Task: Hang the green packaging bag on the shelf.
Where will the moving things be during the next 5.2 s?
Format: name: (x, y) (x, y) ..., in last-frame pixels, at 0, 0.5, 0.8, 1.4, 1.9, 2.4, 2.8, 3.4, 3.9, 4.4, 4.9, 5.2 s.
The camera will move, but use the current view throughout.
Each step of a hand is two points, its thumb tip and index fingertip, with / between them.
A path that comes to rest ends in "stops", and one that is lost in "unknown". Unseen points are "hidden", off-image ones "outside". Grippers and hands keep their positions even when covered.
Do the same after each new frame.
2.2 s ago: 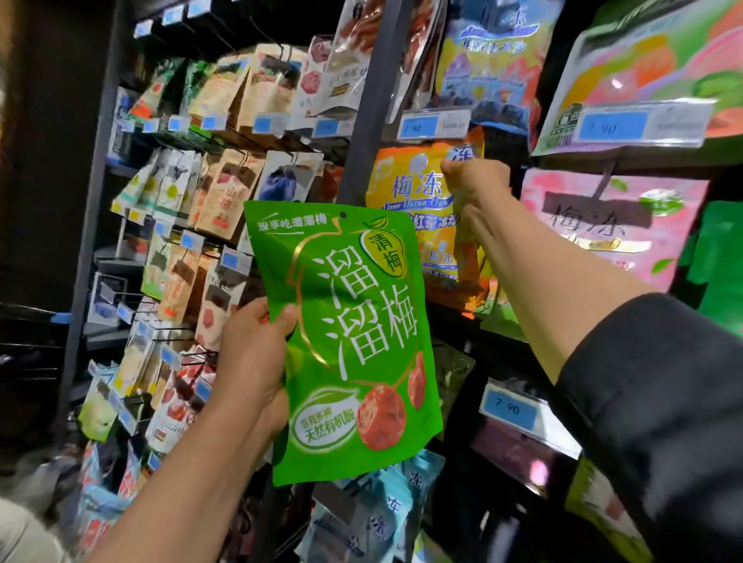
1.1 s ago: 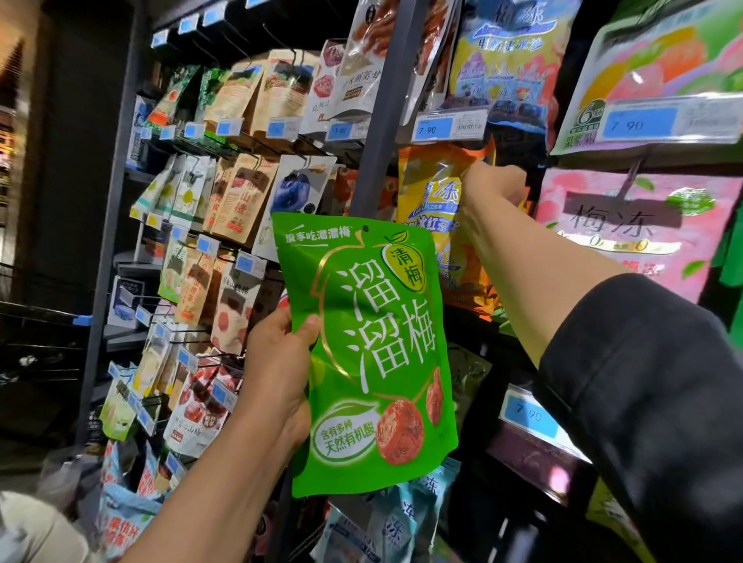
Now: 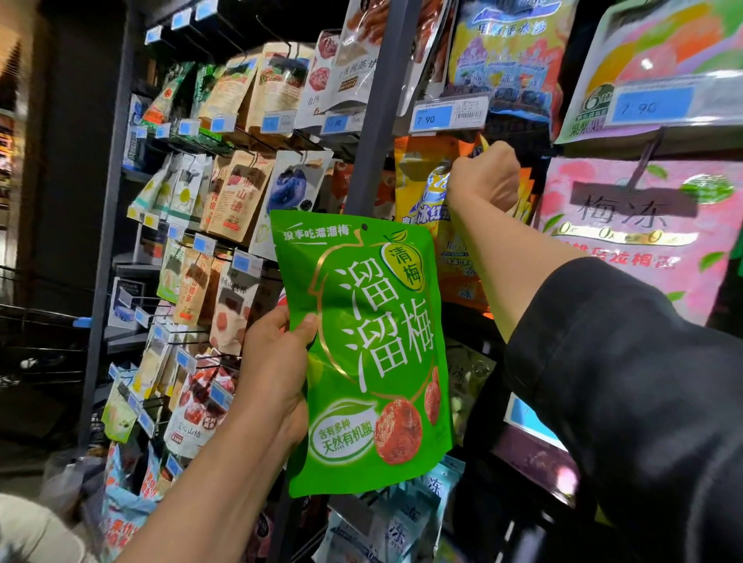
orange plum jelly bag: (443, 218) (436, 226) (435, 221) (445, 229) (441, 216) (441, 218) (445, 215) (455, 226) (469, 232) (455, 235) stops
green plum snack bag: (366, 351) (368, 355) (372, 351) (375, 352) (369, 348) (368, 343) (370, 338) (377, 331) (391, 324) (459, 346) outside outside
left hand: (321, 312)/(334, 295) (325, 316)/(336, 304) (326, 312)/(338, 302) (329, 312)/(339, 303) (323, 310)/(335, 298) (321, 305)/(334, 295) (323, 299)/(335, 287) (330, 292)/(342, 281) (343, 294)/(357, 282) (401, 301)/(416, 291) (725, 336)/outside outside
right hand: (483, 159)/(487, 158) (454, 183)/(459, 175) (450, 177)/(459, 163) (415, 173)/(444, 173) (471, 150)/(466, 151) (455, 143)/(466, 152) (468, 145)/(472, 153) (481, 155)/(490, 149) (499, 173)/(533, 161) (525, 201)/(521, 201) outside outside

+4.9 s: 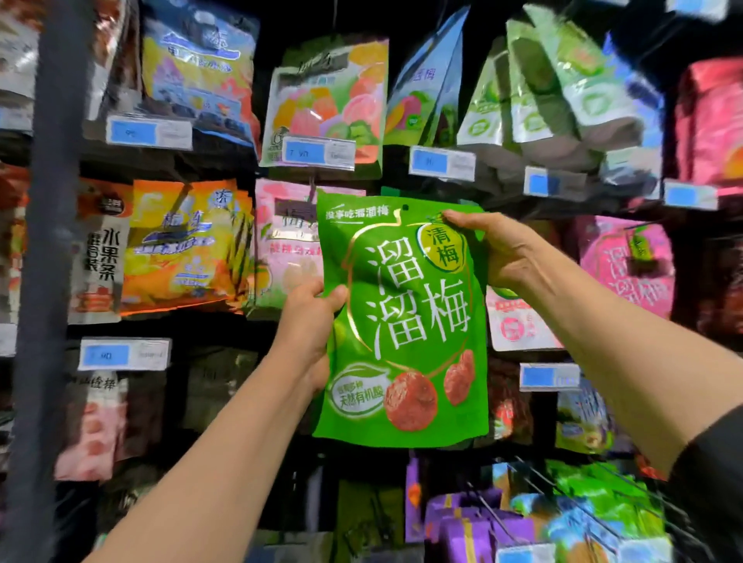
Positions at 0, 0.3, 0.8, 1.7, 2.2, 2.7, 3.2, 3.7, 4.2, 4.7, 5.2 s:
green plum snack bag: (403, 317) (495, 325) outside outside outside outside outside outside (736, 297) (702, 304) (702, 304)
left hand: (349, 290)/(361, 280) (444, 297)/(454, 286) (705, 377)/(698, 363) outside (742, 219)/outside (735, 219)/outside (716, 240)/outside (723, 243)/outside (717, 240)/outside (716, 247)/outside outside
right hand: (438, 221)/(437, 227) (520, 241)/(520, 235) outside outside outside outside outside outside outside (728, 274)/(731, 278) outside

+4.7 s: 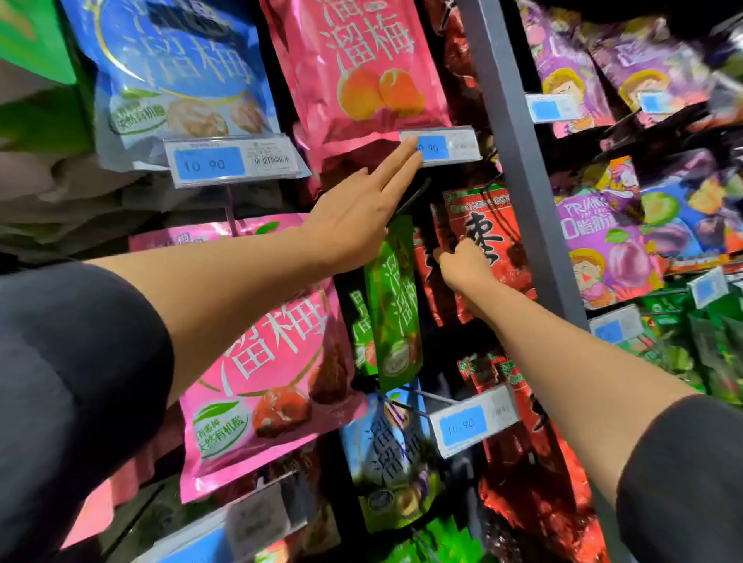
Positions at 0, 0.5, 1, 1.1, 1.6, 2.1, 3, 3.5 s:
left hand: (373, 224)/(416, 147) outside unknown
right hand: (438, 249)/(450, 252) outside unknown

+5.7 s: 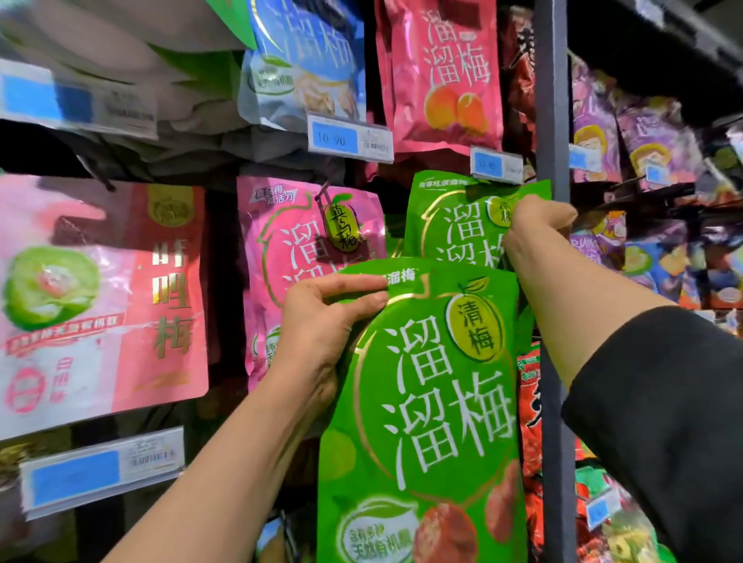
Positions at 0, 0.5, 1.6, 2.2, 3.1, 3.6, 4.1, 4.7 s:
green plum snack bag: (474, 250) (468, 249) (454, 268) (466, 220) hidden hidden hidden hidden
green plum snack bag: (427, 418) (404, 424) (417, 443) (428, 353) (446, 293) (428, 297) (426, 303) (426, 303)
left hand: (390, 304)/(390, 284) (409, 321)/(409, 305) (419, 331)/(418, 314) (428, 259)/(427, 243) (436, 189)/(479, 152) (430, 196)/(480, 154) (441, 221)/(478, 162) outside
right hand: (540, 207)/(547, 215) (534, 211)/(539, 216) (503, 229)/(499, 225) (491, 265)/(474, 269) (479, 216)/(490, 222) (470, 227)/(482, 230) (464, 312)/(491, 305) outside

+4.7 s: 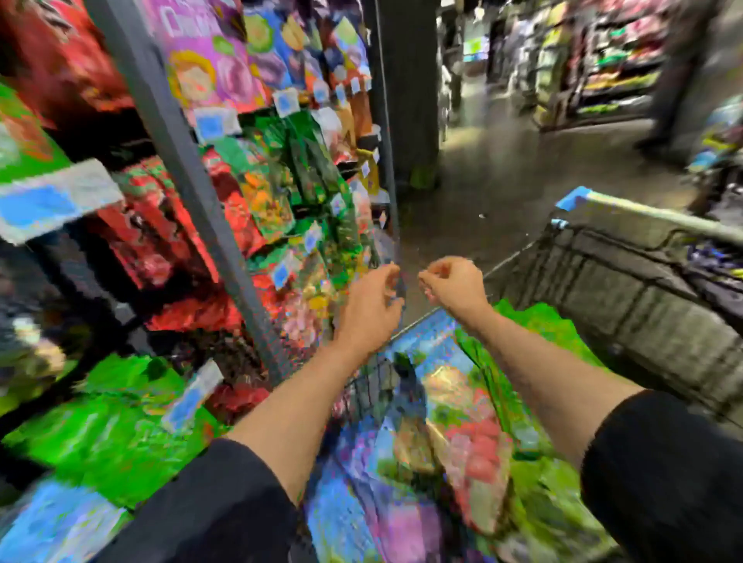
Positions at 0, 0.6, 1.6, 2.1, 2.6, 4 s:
green tea plum bag with teal leaf label: (546, 348) (549, 381) (613, 346) (596, 338) (513, 294) outside
green plum snack bag: hidden (509, 330) (509, 330) (538, 339) (450, 303) outside
left hand: (394, 305)/(398, 275) (509, 417)/(497, 400) (514, 382)/(493, 378) (526, 360)/(502, 365) (419, 313)/(398, 316) unknown
right hand: (415, 279)/(420, 286) (586, 388)/(606, 385) (626, 334)/(634, 337) (609, 325)/(620, 329) (522, 278)/(530, 277) outside

